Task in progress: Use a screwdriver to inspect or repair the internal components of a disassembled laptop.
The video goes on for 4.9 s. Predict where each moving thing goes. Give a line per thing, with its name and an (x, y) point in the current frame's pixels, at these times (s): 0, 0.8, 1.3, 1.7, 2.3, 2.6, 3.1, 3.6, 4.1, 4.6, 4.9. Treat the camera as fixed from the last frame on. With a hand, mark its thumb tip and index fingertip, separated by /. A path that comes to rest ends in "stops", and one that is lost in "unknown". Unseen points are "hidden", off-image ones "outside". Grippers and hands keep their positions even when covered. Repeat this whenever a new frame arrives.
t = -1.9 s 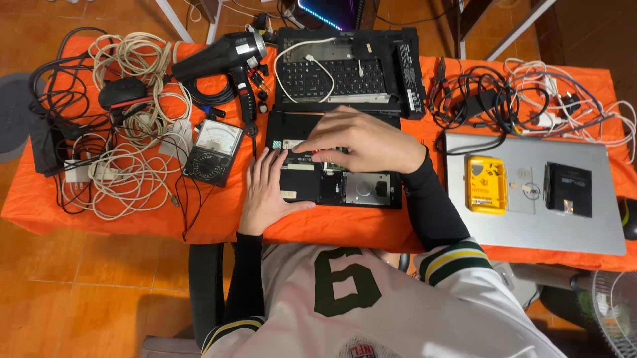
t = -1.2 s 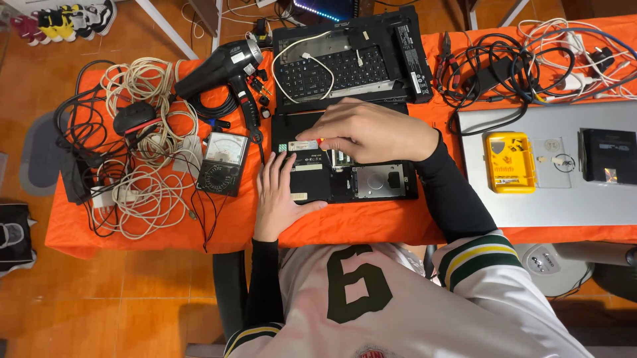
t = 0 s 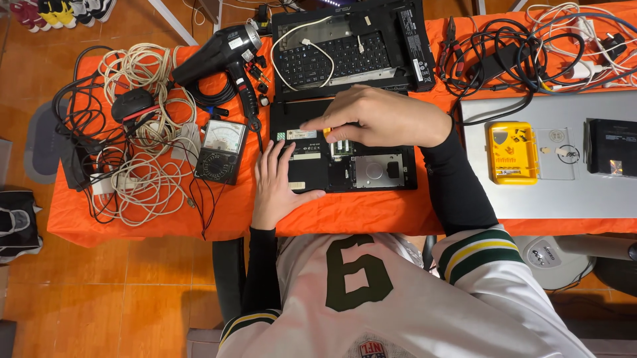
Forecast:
right hand: (328, 145)/(303, 131) (333, 139)/(311, 136) (328, 140)/(308, 130) (332, 143)/(315, 134) (339, 128)/(312, 127) (333, 137)/(318, 131) (332, 141)/(319, 130) (330, 137)/(317, 126) (329, 133)/(313, 119) (331, 130)/(319, 118) (332, 134)/(323, 121)

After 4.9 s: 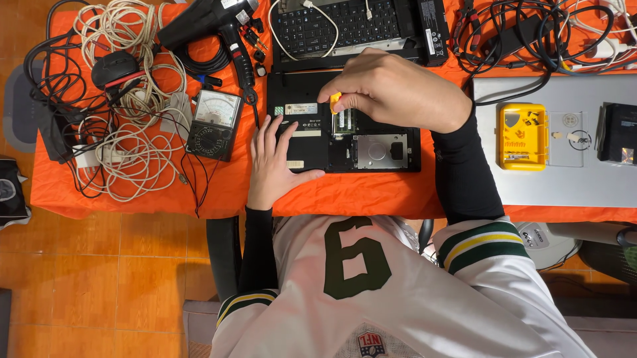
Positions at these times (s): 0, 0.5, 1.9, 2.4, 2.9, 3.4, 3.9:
right hand: (335, 111)/(325, 96) (333, 113)/(327, 100) (338, 108)/(336, 93) (333, 117)/(332, 97) (340, 112)/(336, 92) (341, 112)/(339, 86) (343, 108)/(342, 80)

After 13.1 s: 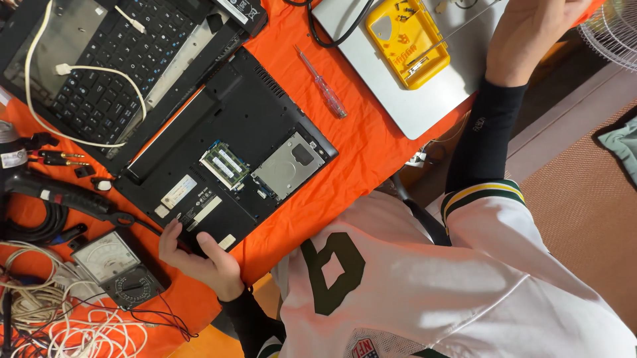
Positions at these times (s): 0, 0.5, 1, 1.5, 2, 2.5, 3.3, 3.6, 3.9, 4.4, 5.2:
yellow and red handled screwdriver: hidden outside (513, 2) (495, 3) (430, 20) (316, 82) (294, 93) (283, 92) (272, 105) stops
left hand: (201, 232)/(176, 226) (205, 230)/(183, 222) (207, 229)/(190, 221) (214, 224)/(193, 218) (223, 222)/(200, 215) (241, 222)/(199, 214) (260, 215)/(187, 210) (262, 214)/(188, 211) (263, 213)/(189, 209) (264, 210)/(192, 204) (264, 210)/(192, 203)
right hand: outside outside outside outside outside (348, 47)/(353, 20) (319, 63)/(324, 41) (305, 62)/(305, 39) (281, 76)/(282, 57) (276, 80)/(277, 64) (276, 78)/(280, 61)

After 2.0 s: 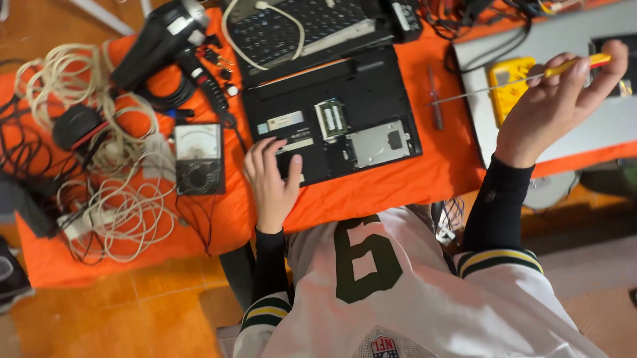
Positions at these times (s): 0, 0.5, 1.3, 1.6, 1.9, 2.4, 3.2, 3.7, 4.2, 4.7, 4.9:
yellow and red handled screwdriver: (532, 78) (429, 83) (410, 82) (401, 78) (388, 83) (383, 85) (384, 83) (385, 85) (383, 87) (385, 91) (386, 92)
left hand: (296, 157)/(281, 144) (310, 164)/(282, 141) (323, 171)/(278, 132) stops
right hand: (588, 66)/(606, 51) (472, 61)/(483, 46) (446, 62)/(455, 51) (435, 59)/(443, 44) (412, 62)/(419, 49) (405, 64)/(412, 53) (404, 64)/(414, 54) (404, 69)/(415, 57) (404, 71)/(415, 59) (406, 75)/(417, 60) (407, 78)/(419, 64)

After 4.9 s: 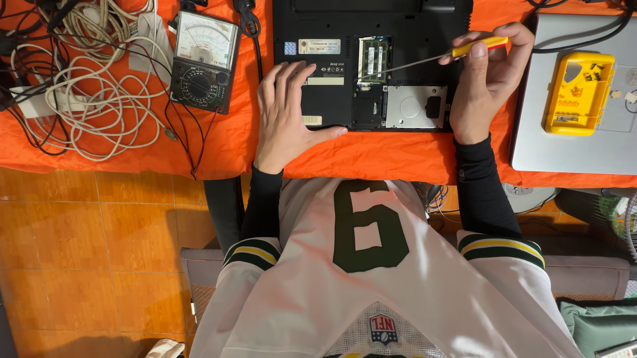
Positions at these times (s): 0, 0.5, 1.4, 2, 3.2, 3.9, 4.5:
yellow and red handled screwdriver: (445, 56) (447, 65) (448, 63) (448, 63) (433, 70) (436, 66) (441, 63)
left hand: (344, 129)/(309, 67) (343, 129)/(310, 69) (343, 130)/(310, 70) (344, 130)/(310, 70) (344, 129)/(310, 69) (345, 129)/(317, 73) (345, 130)/(319, 78)
right hand: (477, 46)/(498, 32) (477, 58)/(490, 55) (480, 56)/(494, 50) (482, 56)/(494, 53) (459, 67)/(473, 63) (458, 62)/(475, 54) (468, 52)/(484, 43)

